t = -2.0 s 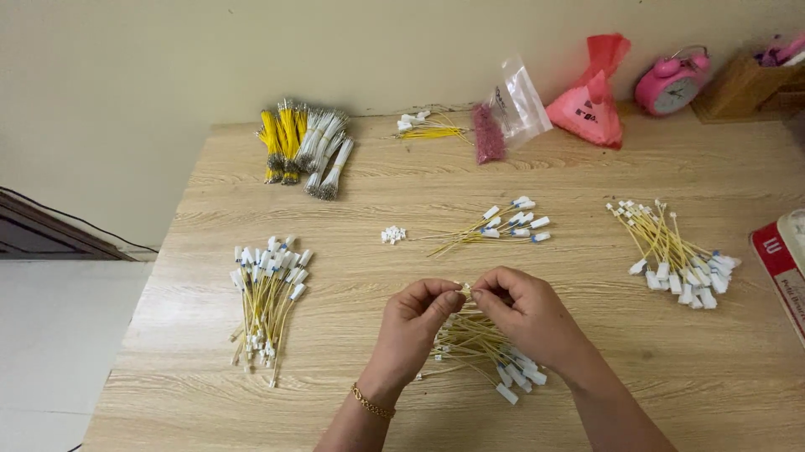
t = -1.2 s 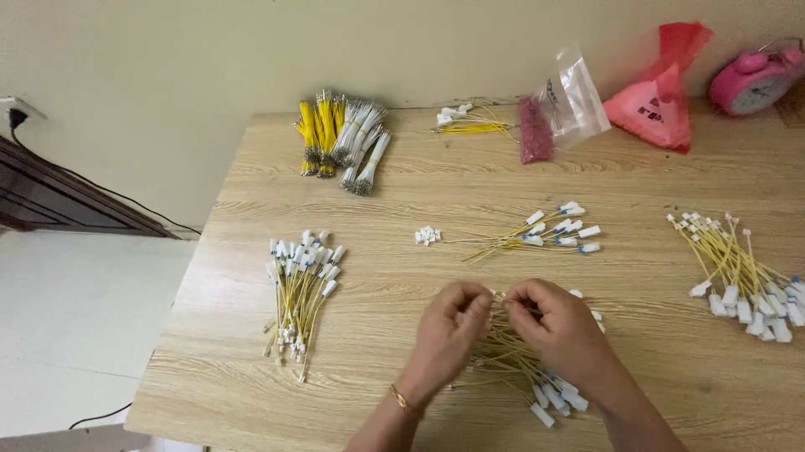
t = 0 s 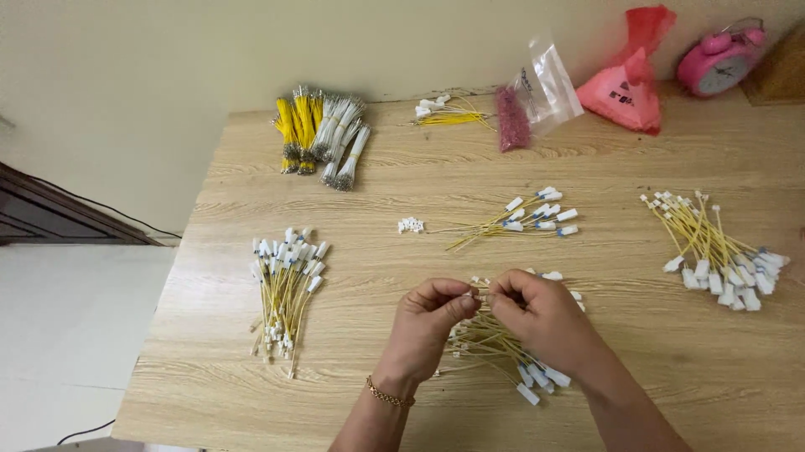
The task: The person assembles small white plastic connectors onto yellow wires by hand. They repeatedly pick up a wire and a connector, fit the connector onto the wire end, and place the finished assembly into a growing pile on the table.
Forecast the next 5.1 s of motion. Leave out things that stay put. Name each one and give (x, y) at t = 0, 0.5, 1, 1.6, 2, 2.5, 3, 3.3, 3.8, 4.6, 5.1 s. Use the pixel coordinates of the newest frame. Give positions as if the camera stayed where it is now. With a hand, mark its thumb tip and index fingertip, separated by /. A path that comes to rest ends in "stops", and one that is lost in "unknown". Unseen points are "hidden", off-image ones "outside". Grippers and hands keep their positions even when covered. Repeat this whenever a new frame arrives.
yellow wire with white plug: (487, 298) (490, 301) (487, 302) (490, 301) (485, 300) (508, 283) hidden hidden hidden hidden hidden
yellow wire with white plug: hidden hidden hidden hidden hidden hidden (526, 259) (510, 287) (506, 286) (495, 292) (492, 292)
left hand: (465, 300)/(466, 289) (467, 304)/(471, 294) (469, 304)/(473, 296) (476, 304)/(480, 298) (473, 299)/(478, 294) (497, 224)/(490, 220) (521, 261)/(519, 254) (496, 289)/(504, 291) (478, 298)/(478, 300) (473, 295)/(481, 296) (477, 295)/(483, 291)
right hand: (495, 301)/(494, 306) (496, 303)/(496, 307) (493, 305)/(500, 306) (493, 303)/(500, 303) (486, 301)/(493, 304) (511, 290)/(510, 280) (541, 258)/(527, 254) (531, 290)/(518, 280) (528, 287)/(531, 268) (507, 299)/(506, 294) (500, 297)/(496, 295)

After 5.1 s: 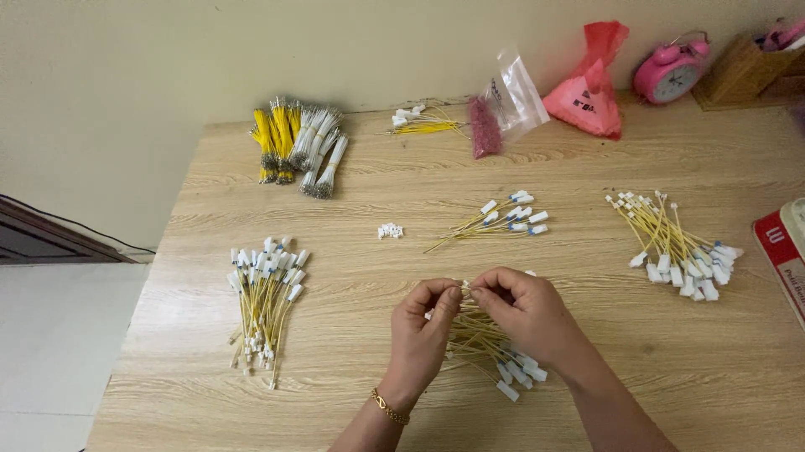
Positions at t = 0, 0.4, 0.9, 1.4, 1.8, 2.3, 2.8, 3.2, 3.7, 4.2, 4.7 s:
yellow wire with white plug: (469, 289) (469, 295) (471, 291) (467, 294) (462, 290) (475, 282) (476, 282) (467, 289) (465, 298) (464, 304) (467, 306)
small white plastic connector: hidden hidden hidden hidden hidden hidden hidden hidden (443, 297) (452, 303) (457, 306)
left hand: (455, 293)/(461, 289) (454, 298)/(458, 297) (458, 300)/(462, 291) (454, 298)/(459, 298) (452, 291)/(459, 294) (406, 255)/(401, 244) (398, 239)/(396, 239) (416, 275)/(419, 271) (438, 302)/(440, 291) (446, 309)/(449, 298) (450, 312)/(454, 301)
right hand: (477, 293)/(473, 292) (473, 299)/(471, 297) (477, 294)/(474, 295) (474, 300)/(473, 298) (468, 295)/(473, 295) (477, 285)/(482, 287) (479, 286)/(482, 289) (473, 296)/(473, 298) (470, 303)/(473, 307) stops

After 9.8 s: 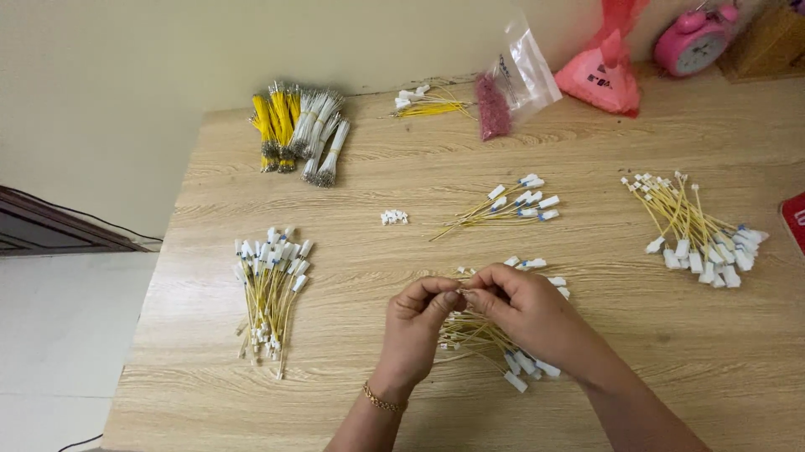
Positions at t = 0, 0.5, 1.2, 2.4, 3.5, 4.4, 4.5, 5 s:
yellow wire with white plug: hidden hidden hidden (496, 252) (480, 281) (476, 283) stops
left hand: (453, 295)/(457, 289) (456, 295)/(458, 291) (454, 295)/(461, 289) (487, 257)/(483, 264) (458, 284)/(466, 282) stops
right hand: (470, 295)/(471, 294) (470, 292)/(476, 295) (468, 293)/(471, 288) (517, 243)/(512, 225) (490, 284)/(488, 281) (483, 284)/(482, 284) stops

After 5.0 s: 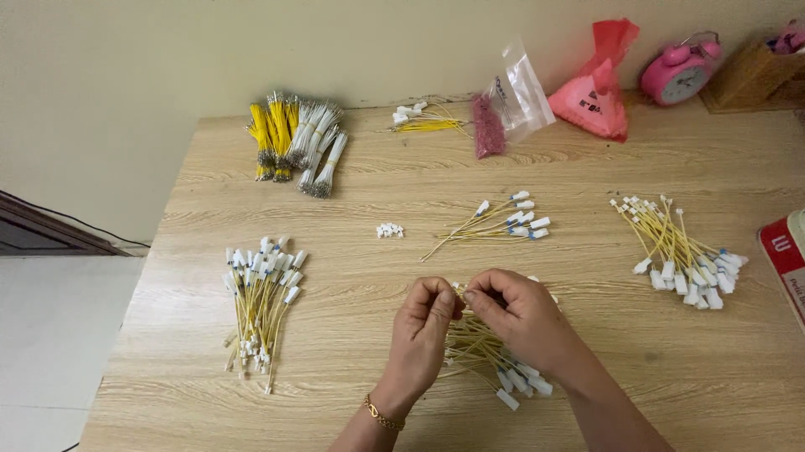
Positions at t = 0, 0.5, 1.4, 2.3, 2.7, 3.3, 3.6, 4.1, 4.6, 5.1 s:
yellow wire with white plug: (462, 293) (461, 297) (473, 280) (463, 301) (464, 302) (462, 307) stops
left hand: (447, 293)/(455, 298) (445, 298)/(453, 302) (397, 234)/(393, 237) (437, 309)/(449, 303) (447, 316)/(455, 305) (435, 308)/(445, 300) (443, 315)/(451, 305) stops
right hand: (469, 296)/(470, 302) (467, 299)/(470, 306) (476, 283)/(477, 290) (469, 304)/(472, 312) (469, 304)/(472, 310) (469, 309)/(468, 316) (465, 308)/(466, 315) (468, 310)/(468, 317) (465, 311)/(469, 316) (460, 310)/(467, 312)

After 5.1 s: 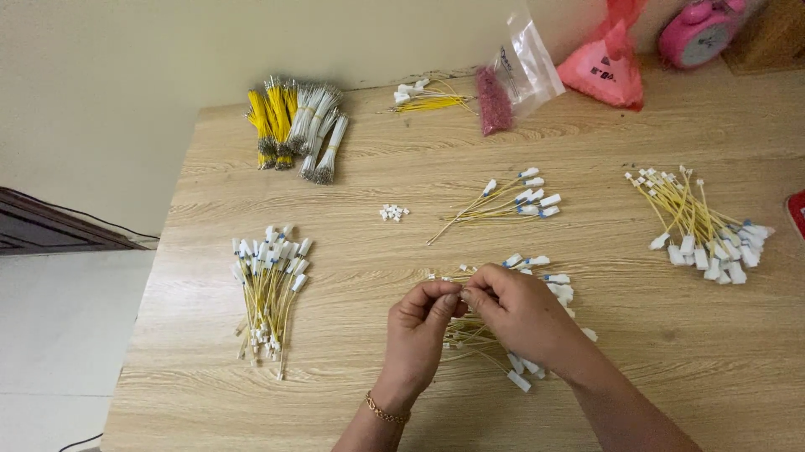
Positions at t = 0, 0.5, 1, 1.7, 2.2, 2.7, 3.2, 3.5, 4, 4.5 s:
yellow wire with white plug: (462, 215) (462, 215) (465, 197) (503, 264) (469, 288) (473, 283) (473, 282) (470, 285) (472, 274) (486, 262)
left hand: (452, 297)/(457, 291) (468, 207)/(463, 202) (480, 190)/(472, 191) (454, 289)/(460, 290) (459, 295)/(464, 296) (437, 281)/(454, 282) (453, 290)/(459, 288) (452, 289)/(455, 287) (450, 269)/(450, 266) (411, 215)/(404, 214)
right hand: (467, 295)/(474, 296) (470, 298)/(468, 290) (520, 252)/(514, 244) (561, 232)/(551, 222) (476, 292)/(477, 285) (483, 290)/(487, 293) (482, 287)/(480, 290) (480, 290)/(480, 296) (480, 278)/(481, 274) (491, 265)/(488, 268)

